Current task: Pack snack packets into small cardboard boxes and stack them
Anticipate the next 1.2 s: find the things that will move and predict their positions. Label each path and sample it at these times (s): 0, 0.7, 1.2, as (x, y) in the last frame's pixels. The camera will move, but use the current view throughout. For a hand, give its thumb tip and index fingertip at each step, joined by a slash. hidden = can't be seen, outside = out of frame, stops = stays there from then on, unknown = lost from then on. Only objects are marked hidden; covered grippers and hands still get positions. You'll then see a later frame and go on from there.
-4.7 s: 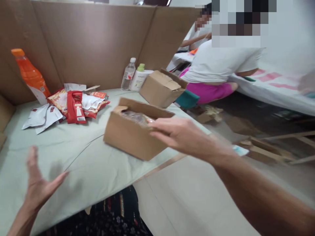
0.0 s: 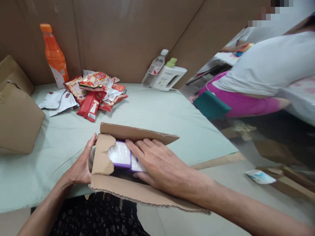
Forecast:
small cardboard box: (133, 167) (120, 160) (104, 165)
purple tissue pack: (138, 161) (220, 102) (119, 111)
left hand: (107, 179)/(93, 133) (92, 173)/(84, 133) (74, 175)/(62, 141)
right hand: (136, 169)/(125, 146) (220, 103)/(258, 31) (116, 107)/(112, 98)

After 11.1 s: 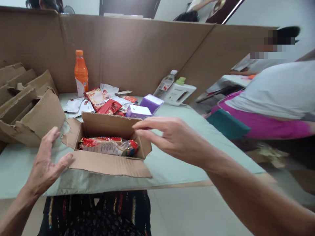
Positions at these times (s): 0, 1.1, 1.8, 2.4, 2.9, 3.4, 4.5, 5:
small cardboard box: (34, 119) (34, 119) (34, 119) (34, 119) (34, 119) (34, 119) (113, 150) (106, 152)
small cardboard box: (108, 146) (113, 140) (107, 139) (204, 129) (201, 99) stops
left hand: (71, 152)/(59, 128) (86, 141)/(87, 126) (83, 142)/(92, 134) (117, 153)/(121, 142) (122, 152)/(127, 142) (127, 160)/(126, 147) (72, 159)/(84, 160) (69, 166)/(81, 169)
right hand: (134, 131)/(129, 134) (140, 132)/(136, 113) (124, 161)/(112, 141) (215, 141)/(215, 128) (201, 101)/(215, 94) (163, 143)/(161, 139) (158, 162)/(151, 148) (125, 145)/(111, 152)

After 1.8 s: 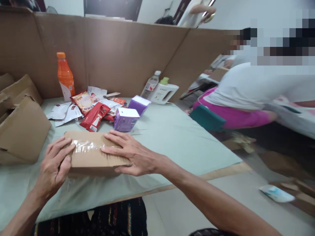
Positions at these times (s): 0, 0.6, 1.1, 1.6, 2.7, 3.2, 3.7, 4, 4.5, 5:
small cardboard box: (21, 133) (21, 133) (21, 133) (21, 133) (103, 160) (96, 163) (97, 164) (100, 168) (107, 165) (105, 173)
small cardboard box: (94, 153) (189, 132) (184, 100) (184, 104) stops
purple tissue pack: (126, 120) (126, 120) (126, 120) (126, 120) (126, 120) (126, 120) (126, 120) (126, 120) (128, 119) (111, 145)
left hand: (68, 157)/(78, 146) (108, 162)/(112, 150) (114, 160)/(118, 148) (120, 167)/(117, 153) (53, 182)/(66, 182) (49, 191)/(64, 193) (49, 175)/(60, 167) (79, 182)/(78, 156) (81, 188)/(79, 151) (85, 186)/(76, 137)
right hand: (115, 172)/(101, 152) (200, 141)/(199, 128) (184, 102)/(195, 95) (153, 145)/(151, 141) (149, 171)/(141, 157) (111, 161)/(97, 170) (128, 155)/(120, 143) (137, 157)/(128, 139) (129, 120)/(126, 109) (110, 156)/(103, 134)

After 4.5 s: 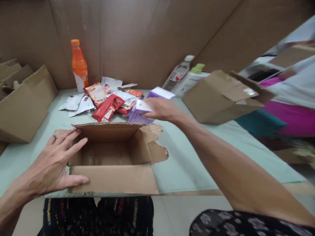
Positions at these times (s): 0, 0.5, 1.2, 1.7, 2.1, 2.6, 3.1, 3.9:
small cardboard box: (114, 157) (106, 167) (107, 155) (109, 156) (110, 156) (106, 158) (104, 154) (109, 149)
purple tissue pack: (141, 112) (119, 138) (93, 146) stops
purple tissue pack: (160, 94) (160, 94) (160, 94) (154, 98) (272, 62) (124, 144) (123, 146) (123, 146)
left hand: (86, 176)/(86, 141) (90, 175)/(84, 127) (86, 170)/(88, 148) unknown
right hand: (143, 113)/(141, 101) (117, 150)/(111, 126) (133, 107)/(129, 103) (154, 100)/(162, 93) (232, 85)/(218, 65) (132, 154)/(132, 142) (158, 141)/(153, 136) (135, 122)/(125, 123)

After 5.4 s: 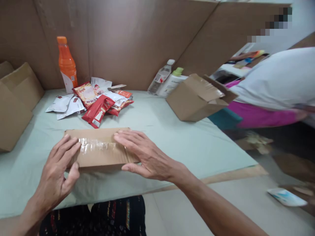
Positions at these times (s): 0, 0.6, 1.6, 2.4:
small cardboard box: (101, 149) (101, 151) (230, 121) (223, 131)
left hand: (74, 162)/(83, 143) (78, 160)/(87, 144) (107, 168)/(113, 156) (114, 177)/(114, 161)
right hand: (119, 169)/(109, 142) (119, 166)/(105, 146) (238, 120)/(249, 119) (117, 147)/(112, 140)

